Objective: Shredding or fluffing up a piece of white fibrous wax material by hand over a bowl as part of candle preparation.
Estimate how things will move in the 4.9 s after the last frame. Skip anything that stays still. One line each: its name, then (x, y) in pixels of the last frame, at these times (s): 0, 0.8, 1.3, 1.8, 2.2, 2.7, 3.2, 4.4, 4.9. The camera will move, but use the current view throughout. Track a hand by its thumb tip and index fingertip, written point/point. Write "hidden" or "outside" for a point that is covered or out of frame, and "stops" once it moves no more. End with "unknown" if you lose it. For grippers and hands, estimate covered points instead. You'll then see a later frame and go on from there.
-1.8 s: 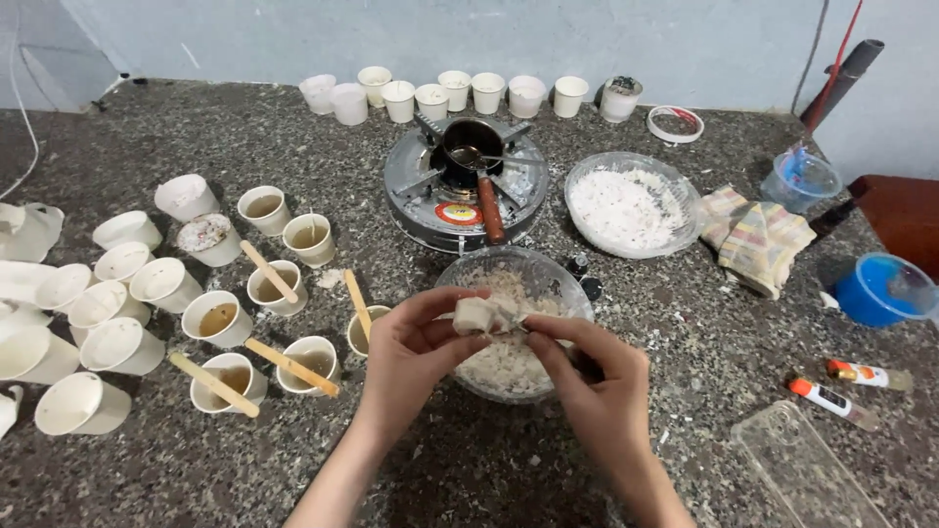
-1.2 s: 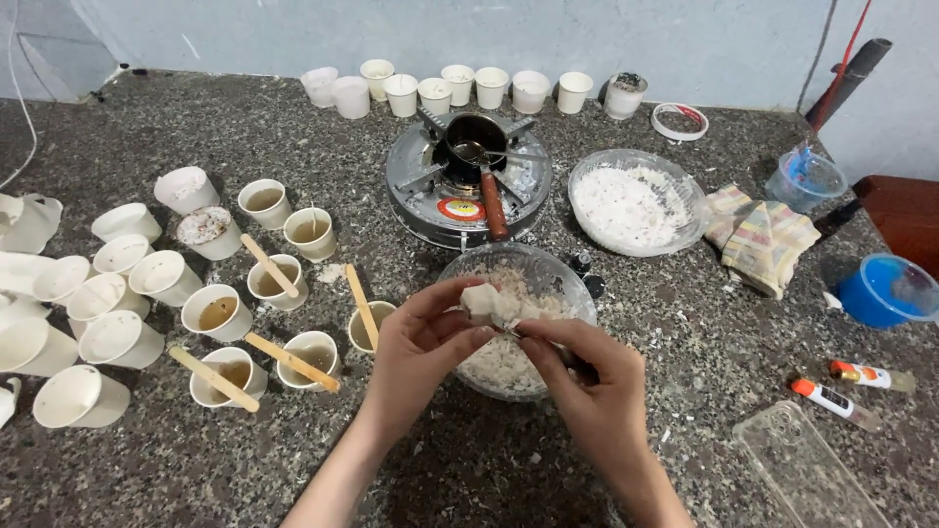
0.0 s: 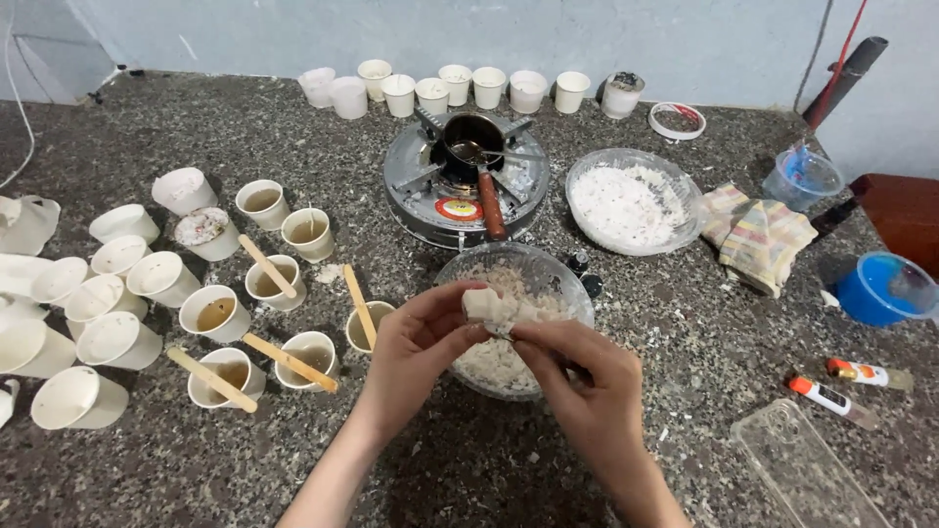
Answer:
small dark-handled metal blade: (538, 346) (542, 345) (562, 333) (537, 348) stops
right hand: (519, 348)/(514, 328) (523, 347)/(518, 330) (541, 334)/(535, 315) (516, 348)/(511, 329) (516, 345)/(512, 329) (518, 344)/(513, 326) stops

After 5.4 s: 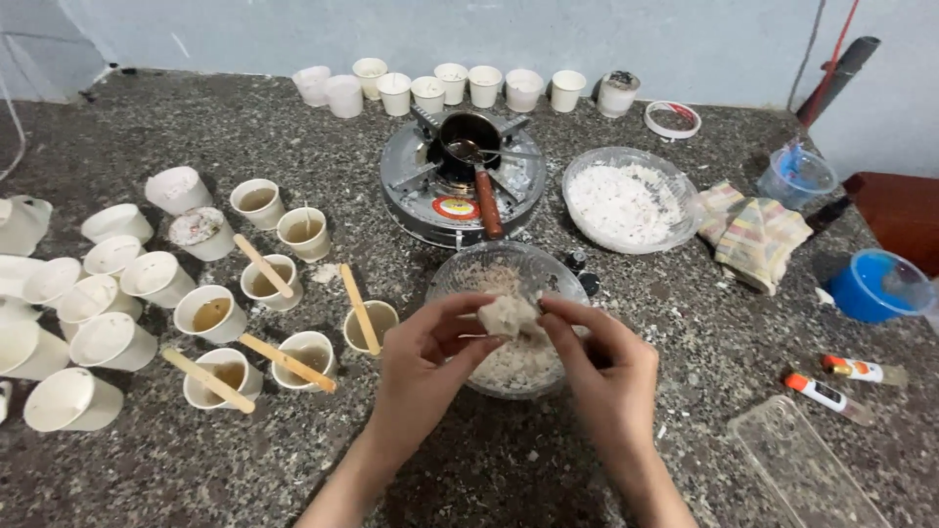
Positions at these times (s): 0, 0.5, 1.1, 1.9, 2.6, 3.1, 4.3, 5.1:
white wax chunk: (502, 315) (493, 305) (489, 307) (493, 310) (482, 304) (500, 325) (483, 306) (489, 313)
small dark-handled metal blade: (568, 326) (568, 326) (538, 344) (580, 324) (539, 343) (581, 322) (537, 346) (546, 336)
left hand: (501, 345)/(493, 300) (496, 331)/(492, 284) (494, 335)/(486, 284) (493, 340)/(492, 287) (481, 327)/(482, 278) (499, 354)/(500, 304) (478, 331)/(471, 284) (485, 339)/(484, 291)
right hand: (547, 321)/(542, 303) (550, 323)/(545, 303) (520, 341)/(516, 322) (556, 318)/(552, 297) (521, 342)/(515, 326) (560, 316)/(555, 296) (517, 346)/(514, 325) (527, 336)/(524, 312)

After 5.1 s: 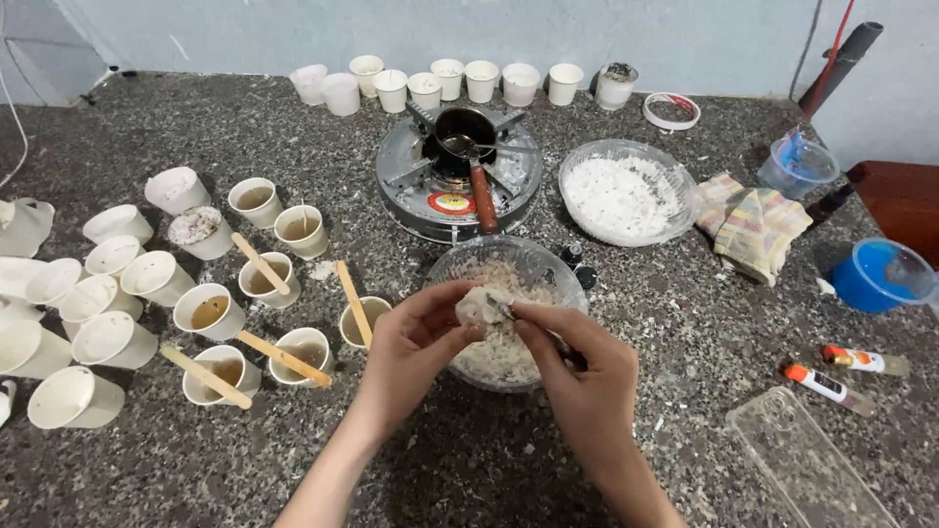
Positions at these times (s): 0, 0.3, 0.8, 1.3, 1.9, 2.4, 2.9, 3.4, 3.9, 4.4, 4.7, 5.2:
small dark-handled metal blade: (537, 330) (560, 323) (539, 334) (529, 338) (536, 331) (533, 336) (533, 342) (554, 333) (528, 339) (529, 335) stops
right hand: (518, 330)/(515, 306) (538, 317)/(532, 300) (516, 335)/(511, 313) (509, 337)/(504, 316) (519, 330)/(512, 310) (512, 339)/(510, 313) (511, 342)/(509, 319) (529, 331)/(524, 311) (511, 337)/(508, 314) stops

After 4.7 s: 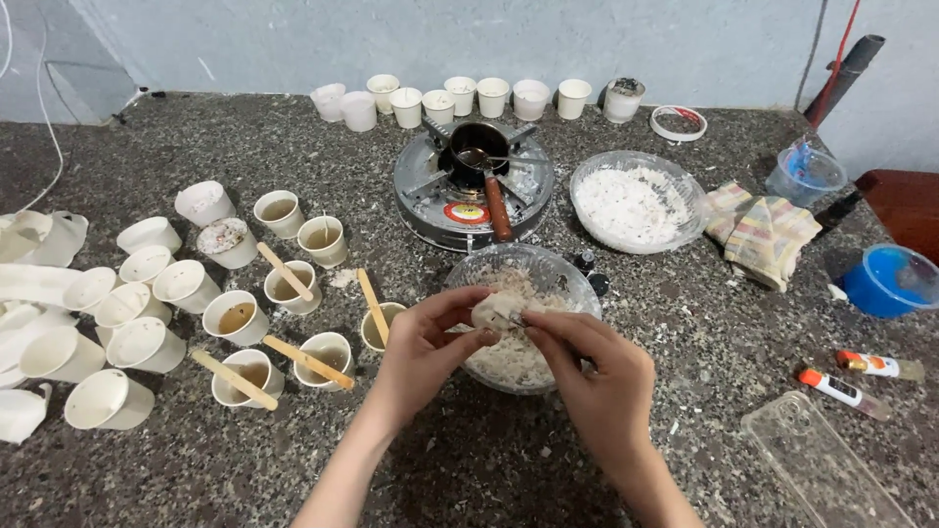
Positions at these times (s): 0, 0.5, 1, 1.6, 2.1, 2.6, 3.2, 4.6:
small dark-handled metal blade: (552, 337) (553, 335) (591, 319) (552, 337) (552, 346) (550, 345) (549, 346) (561, 337)
left hand: (494, 336)/(495, 295) (492, 337)/(492, 292) (484, 337)/(489, 293) (495, 328)/(477, 281) (499, 331)/(493, 288) stops
right hand: (530, 334)/(528, 316) (530, 333)/(530, 311) (566, 316)/(562, 298) (532, 338)/(526, 315) (534, 341)/(526, 321) (534, 343)/(530, 324) (533, 344)/(526, 325) (542, 332)/(537, 309)

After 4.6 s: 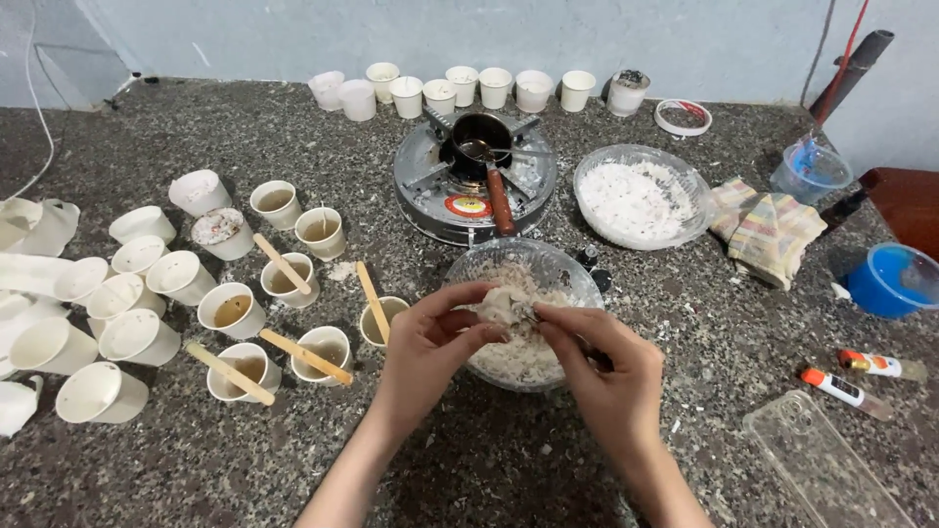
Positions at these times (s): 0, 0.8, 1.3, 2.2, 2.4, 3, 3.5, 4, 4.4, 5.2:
right hand: (545, 330)/(539, 305) (537, 336)/(532, 315) (536, 337)/(533, 314) (531, 341)/(524, 324) (538, 336)/(532, 317) (541, 332)/(534, 318) (536, 339)/(530, 318) (529, 344)/(524, 326) stops

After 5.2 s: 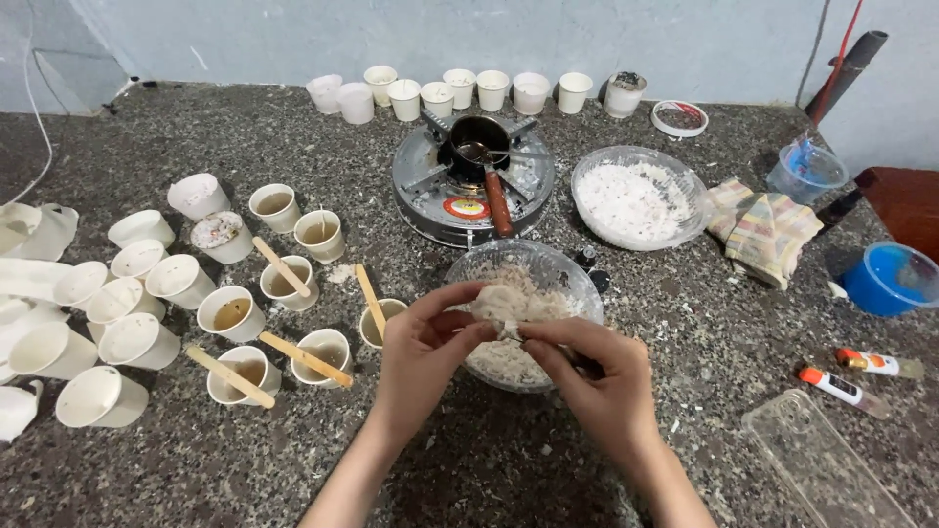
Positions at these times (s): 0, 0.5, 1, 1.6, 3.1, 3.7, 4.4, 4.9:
small dark-handled metal blade: (553, 349) (555, 345) (563, 338) (560, 341) (559, 352) (555, 351) (564, 346) (568, 326)
right hand: (530, 347)/(520, 331) (532, 342)/(529, 322) (541, 333)/(536, 320) (534, 340)/(531, 321) (529, 350)/(527, 331) (532, 347)/(527, 328) (536, 339)/(534, 319) (554, 325)/(551, 313)

